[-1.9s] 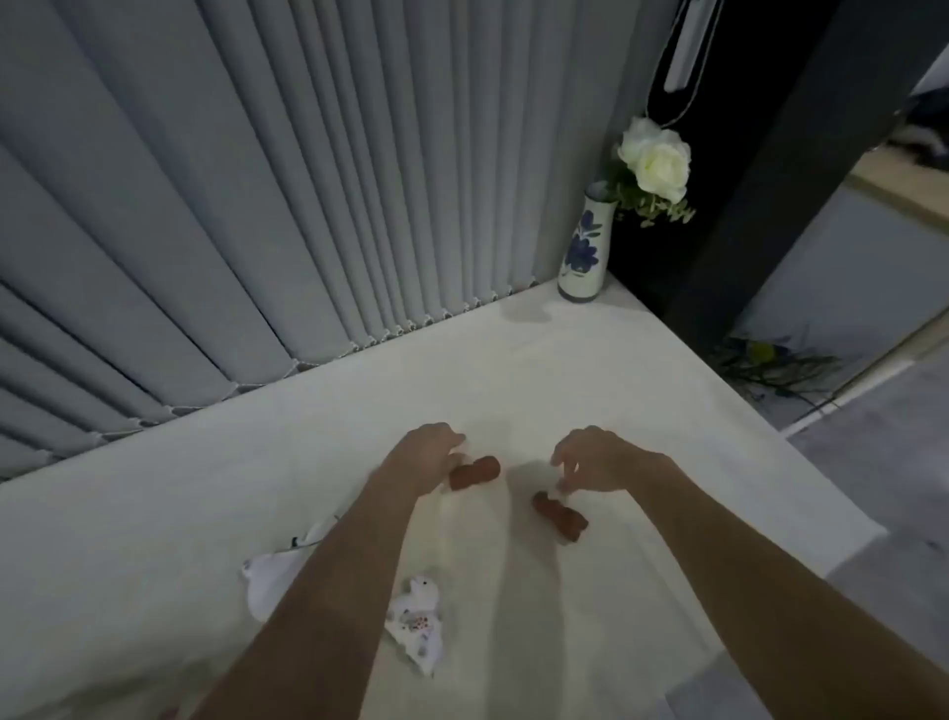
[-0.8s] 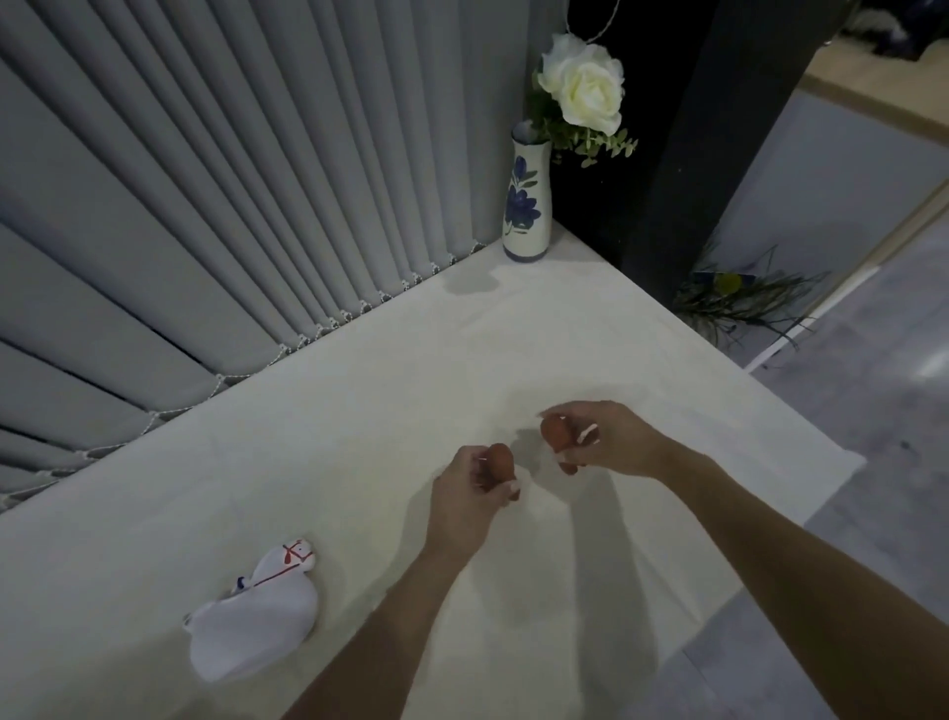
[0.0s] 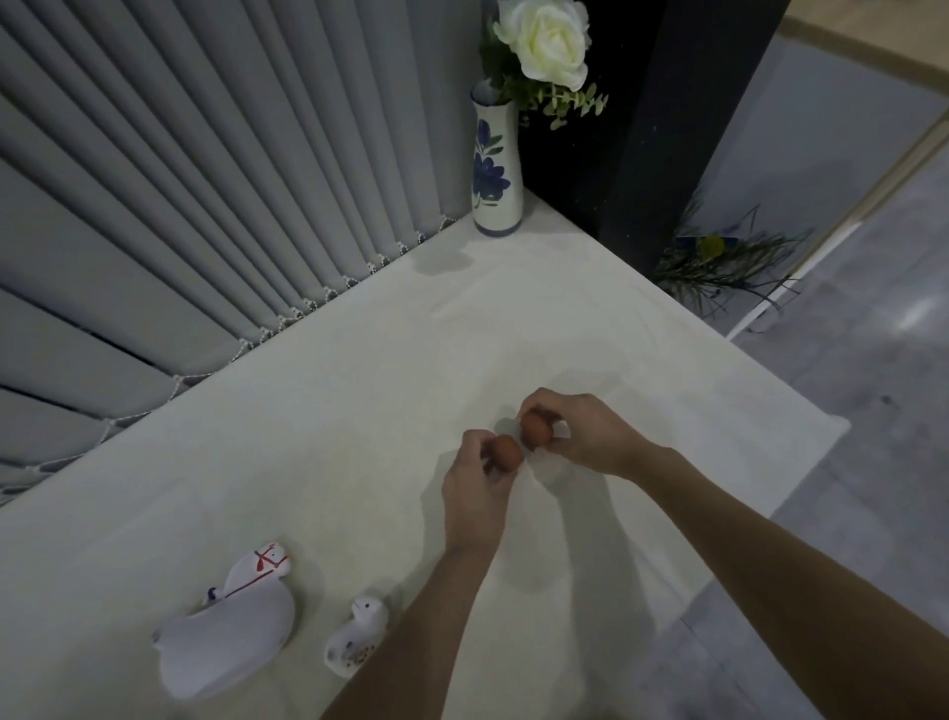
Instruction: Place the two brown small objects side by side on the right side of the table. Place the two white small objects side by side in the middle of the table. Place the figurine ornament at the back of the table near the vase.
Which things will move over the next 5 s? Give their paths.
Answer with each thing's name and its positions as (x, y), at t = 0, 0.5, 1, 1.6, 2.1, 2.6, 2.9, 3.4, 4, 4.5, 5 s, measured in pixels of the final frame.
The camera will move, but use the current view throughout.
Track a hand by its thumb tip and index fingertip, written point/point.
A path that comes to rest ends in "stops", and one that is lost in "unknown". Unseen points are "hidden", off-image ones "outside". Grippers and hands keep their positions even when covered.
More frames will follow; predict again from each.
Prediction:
round white horse figurine with red bridle: (228, 626) (228, 626) (228, 626) (220, 656) (241, 681) (353, 547) (377, 543) (390, 549) (369, 558) stops
small white speckled animal figurine: (356, 638) (356, 638) (356, 638) (352, 678) (356, 612) (431, 492) (438, 503) (443, 505) (443, 498) stops
left hand: (511, 471)/(504, 456) (477, 484)/(444, 425) (271, 528)/(231, 485) (237, 641)/(224, 617) outside/(232, 641) (369, 582)/(338, 511) (384, 576)/(364, 513) (397, 584)/(377, 518) (379, 593)/(305, 498) outside outside
right hand: (548, 442)/(526, 422) (536, 450)/(510, 365) (373, 458)/(350, 407) (326, 701)/(339, 625) (366, 637)/(341, 585) (444, 474)/(415, 471) (456, 480)/(422, 479) (461, 478)/(434, 482) (410, 510)/(337, 444) (99, 711)/(110, 651) outside

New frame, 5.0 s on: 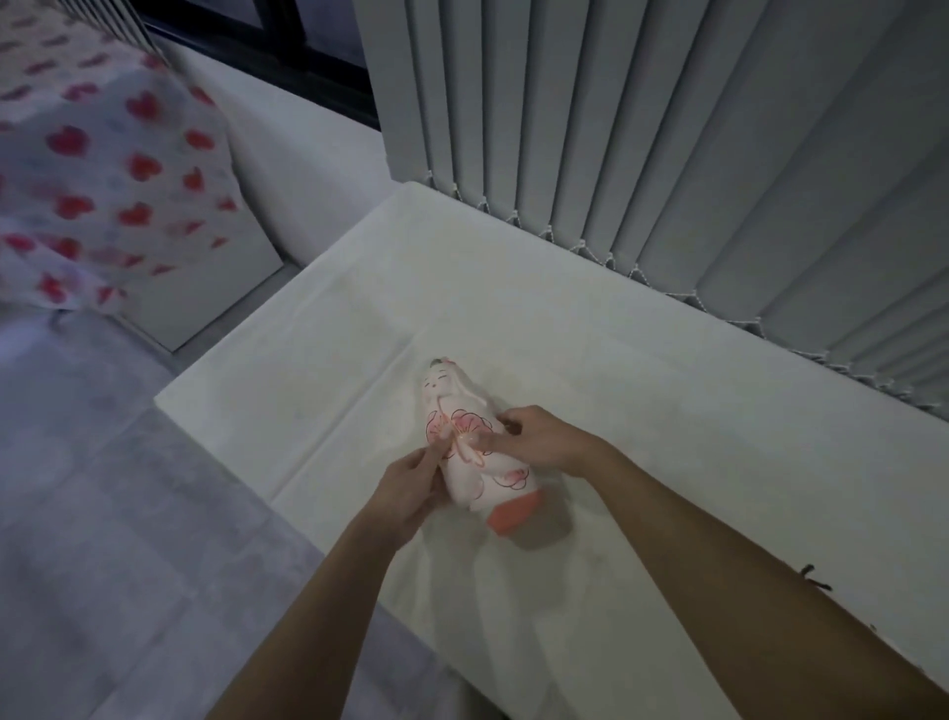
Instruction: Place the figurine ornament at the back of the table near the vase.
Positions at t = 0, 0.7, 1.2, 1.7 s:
ceramic doll with pink flowers: (474, 448) (693, 453) (714, 493) (726, 508)
left hand: (451, 433)/(467, 455) (668, 501)/(642, 423) (686, 551)/(672, 462) (701, 572)/(682, 471)
right hand: (463, 438)/(477, 445) (661, 503)/(691, 450) (672, 551)/(713, 488) (679, 560)/(714, 492)

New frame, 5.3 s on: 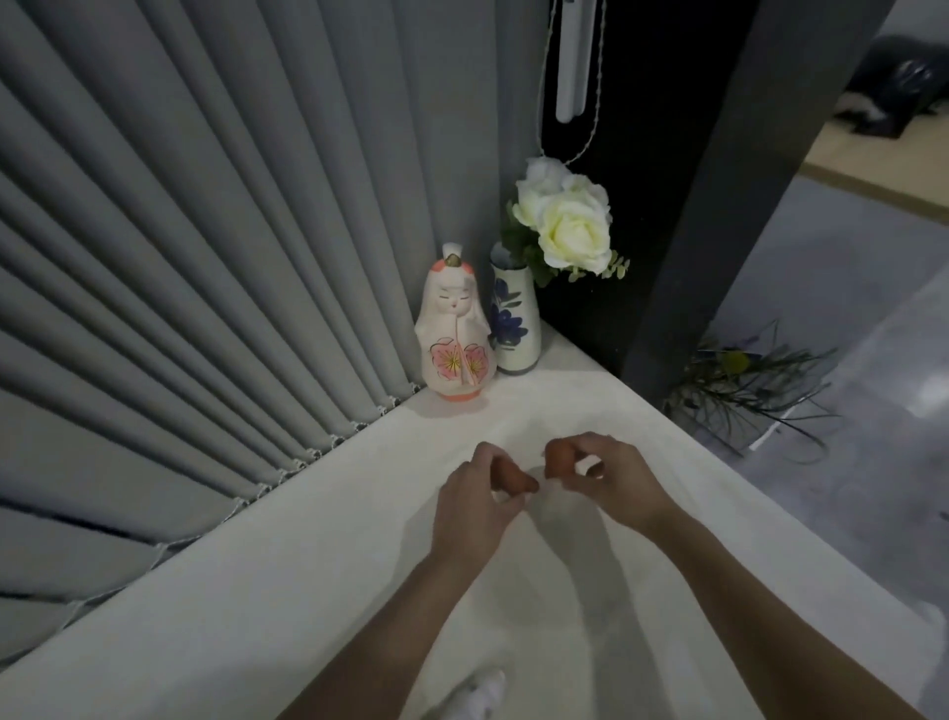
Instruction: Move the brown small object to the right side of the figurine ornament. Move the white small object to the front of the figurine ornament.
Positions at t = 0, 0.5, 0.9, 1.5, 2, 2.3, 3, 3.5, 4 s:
small brown figurine: (512, 477) (553, 373) stops
small brown figurine: (559, 459) (582, 371) (575, 372) stops
round white horse figurine with red bridle: outside outside outside outside outside outside (383, 668) (430, 429) (434, 428)
small white speckled animal figurine: (474, 696) (474, 696) (474, 696) (474, 696) (474, 696) (467, 701) (482, 612) (503, 430) (498, 424)
left hand: (530, 497)/(515, 471) (548, 382)/(555, 365) (542, 386)/(548, 357) (506, 448)/(494, 399) (405, 693)/(372, 621) outside outside/(372, 625) (411, 463)/(422, 408) (418, 449)/(435, 399)
right hand: (558, 479)/(551, 458) (591, 397)/(590, 397) (575, 388)/(565, 381) (576, 441)/(588, 393) (518, 690)/(479, 599) outside/(451, 678) (494, 638)/(466, 598) (506, 443)/(501, 420) (501, 435)/(499, 416)

